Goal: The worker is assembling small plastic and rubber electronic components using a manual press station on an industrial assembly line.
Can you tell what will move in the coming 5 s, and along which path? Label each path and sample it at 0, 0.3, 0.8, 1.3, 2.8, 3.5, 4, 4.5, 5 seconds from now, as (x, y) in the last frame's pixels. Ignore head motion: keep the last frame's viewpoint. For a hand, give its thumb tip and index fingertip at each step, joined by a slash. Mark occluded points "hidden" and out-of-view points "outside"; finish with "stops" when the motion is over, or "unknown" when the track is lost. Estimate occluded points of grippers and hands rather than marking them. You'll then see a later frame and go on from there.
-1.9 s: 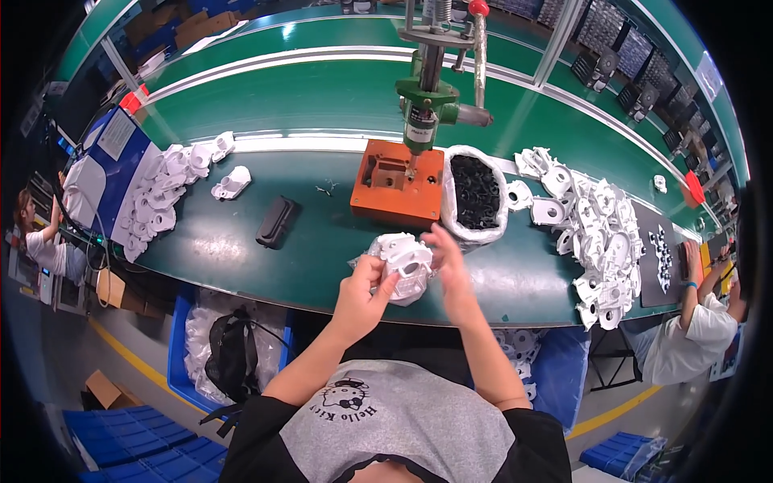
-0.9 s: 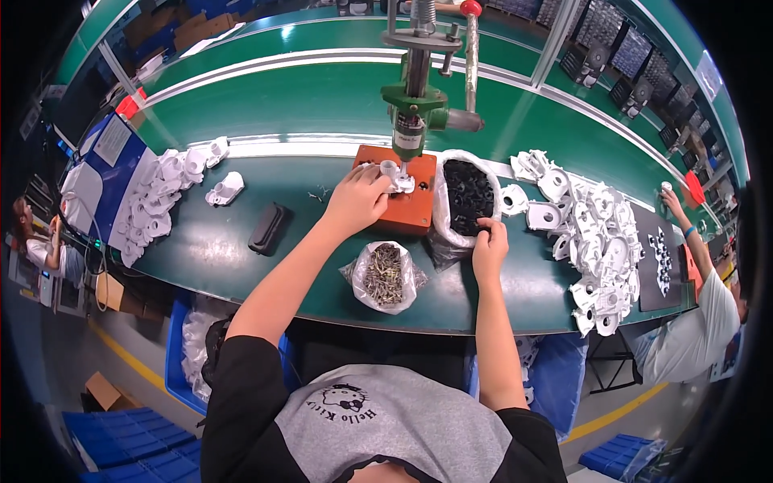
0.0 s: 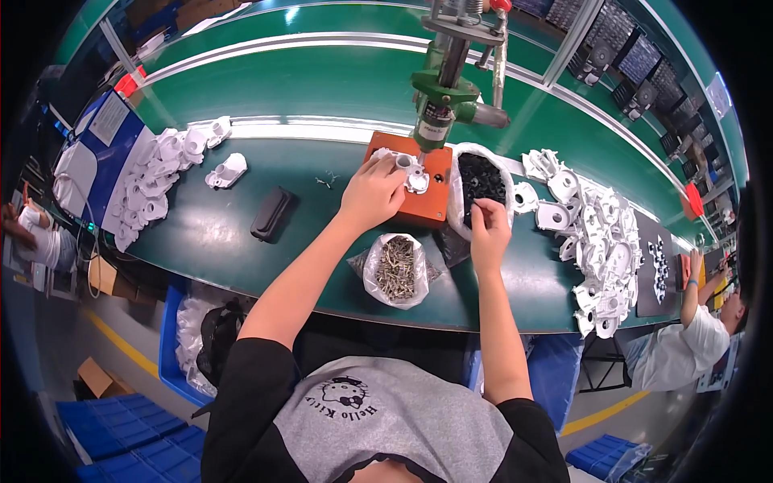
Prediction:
black rubber cap: (475, 205) (436, 170) (422, 169) stops
right hand: (474, 208)/(477, 203) (441, 167)/(442, 164) (425, 171)/(430, 168) (420, 175)/(424, 169) (394, 270)/(395, 264) (398, 268)/(399, 266) (401, 259)/(404, 253) (400, 258)/(405, 252) (400, 252)/(403, 246)

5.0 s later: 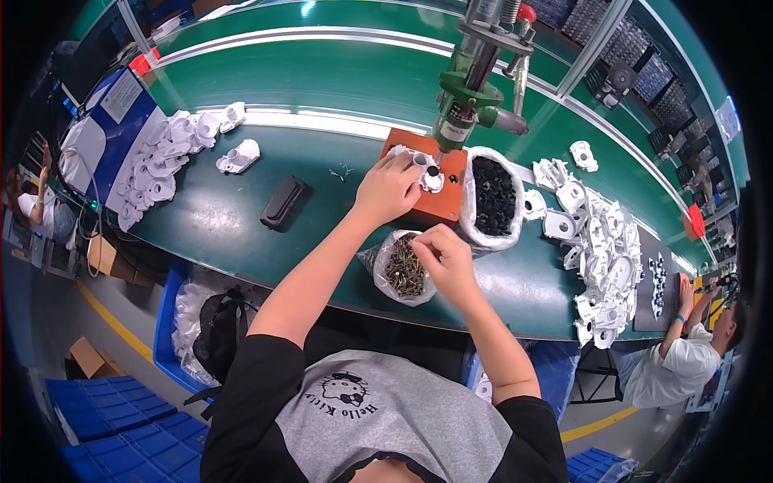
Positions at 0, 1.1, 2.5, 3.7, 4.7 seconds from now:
small metal pin: (411, 242) (432, 195) (439, 164) hidden hidden
left hand: (413, 181)/(415, 171) (431, 189)/(416, 172) (428, 193)/(416, 172) stops
right hand: (412, 248)/(415, 243) (433, 199)/(435, 195) (442, 166)/(444, 162) (496, 168)/(496, 157) (519, 7)/(517, 7)

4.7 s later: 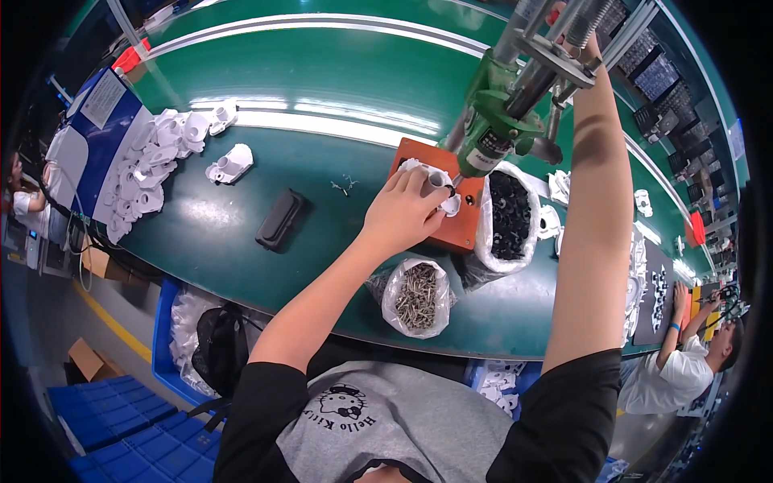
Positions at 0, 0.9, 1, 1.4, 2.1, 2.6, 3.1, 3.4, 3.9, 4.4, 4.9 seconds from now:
white plastic housing assembly: (436, 186) (454, 201) (442, 202) (471, 211) (453, 216) (459, 214) (480, 236) (436, 164) (406, 110) stops
black rubber cap: (449, 191) (449, 191) (449, 191) (449, 191) (449, 191) (449, 191) (426, 150) (412, 128) hidden hidden hidden
press lever with red knob: (557, 87) (574, 232) (551, 236) (541, 239) (556, 86) (562, 83) stops
white plastic housing with socket: (230, 164) (230, 164) (230, 164) (230, 164) (230, 164) (230, 164) (230, 164) (230, 164) (243, 153) (228, 169) (308, 244)
white plastic plate with hole: (582, 265) (582, 265) (582, 265) (582, 265) (582, 265) (582, 265) (582, 265) (582, 265) (582, 265) (583, 280) (524, 331)
left hand: (436, 211)/(442, 193) (433, 209)/(425, 189) (424, 210)/(414, 190) (436, 209)/(427, 188) (434, 204)/(421, 182) (430, 191)/(424, 160) (434, 202)/(415, 174) (397, 141)/(380, 142) (256, 151)/(235, 135) (233, 173)/(216, 165) (272, 180)/(311, 195)
right hand: (547, 6)/(544, 5) (524, 391)/(547, 362) (491, 386)/(517, 364) (468, 354)/(476, 334) (571, 77)/(552, 60) (536, 269)/(543, 258) (547, 273)/(547, 269) (547, 273)/(547, 268) (552, 277)/(554, 270) (548, 272)/(561, 262) (529, 292)/(521, 287)

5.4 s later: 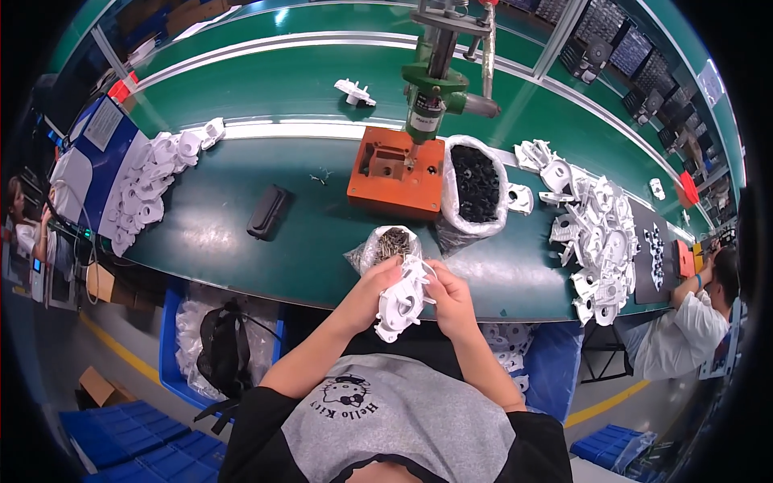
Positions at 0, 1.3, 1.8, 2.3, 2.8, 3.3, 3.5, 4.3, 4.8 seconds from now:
white plastic housing with socket: (396, 308) (399, 167) (410, 163) (406, 163) (395, 163) stops
white plastic plate with hole: (412, 287) (407, 174) (417, 171) (414, 172) (405, 172) stops
black rubber cap: hidden hidden hidden (475, 189) (412, 160) stops
left hand: (395, 264)/(412, 265) (378, 176)/(381, 168) (392, 176)/(392, 158) (394, 176)/(391, 164) (394, 176)/(393, 157) stops
right hand: (425, 279)/(411, 274) (470, 209)/(474, 202) (474, 217)/(479, 209) (477, 193)/(477, 187) (416, 167)/(417, 160) (414, 167)/(417, 160) (412, 170)/(414, 164) (389, 265)/(391, 253) (408, 232)/(403, 224)

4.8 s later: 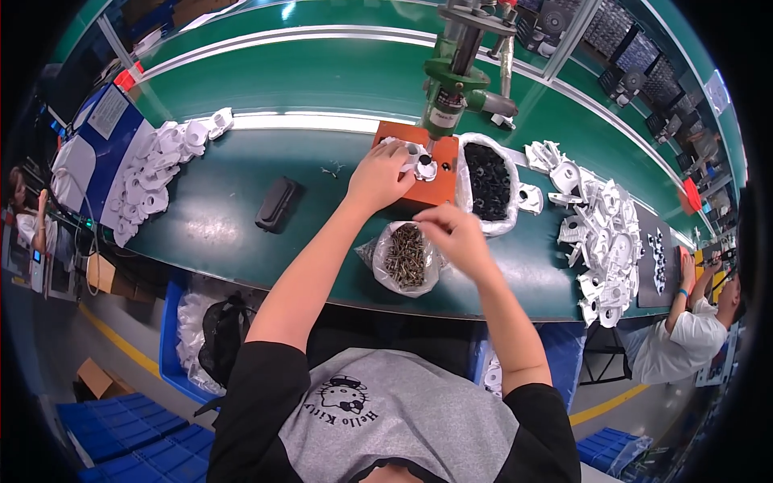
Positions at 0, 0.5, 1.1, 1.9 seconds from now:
small metal pin: (415, 221) (437, 157) (431, 152) (428, 155)
right hand: (422, 228)/(418, 219) (443, 156)/(439, 152) (435, 154)/(433, 150) (434, 158)/(432, 154)

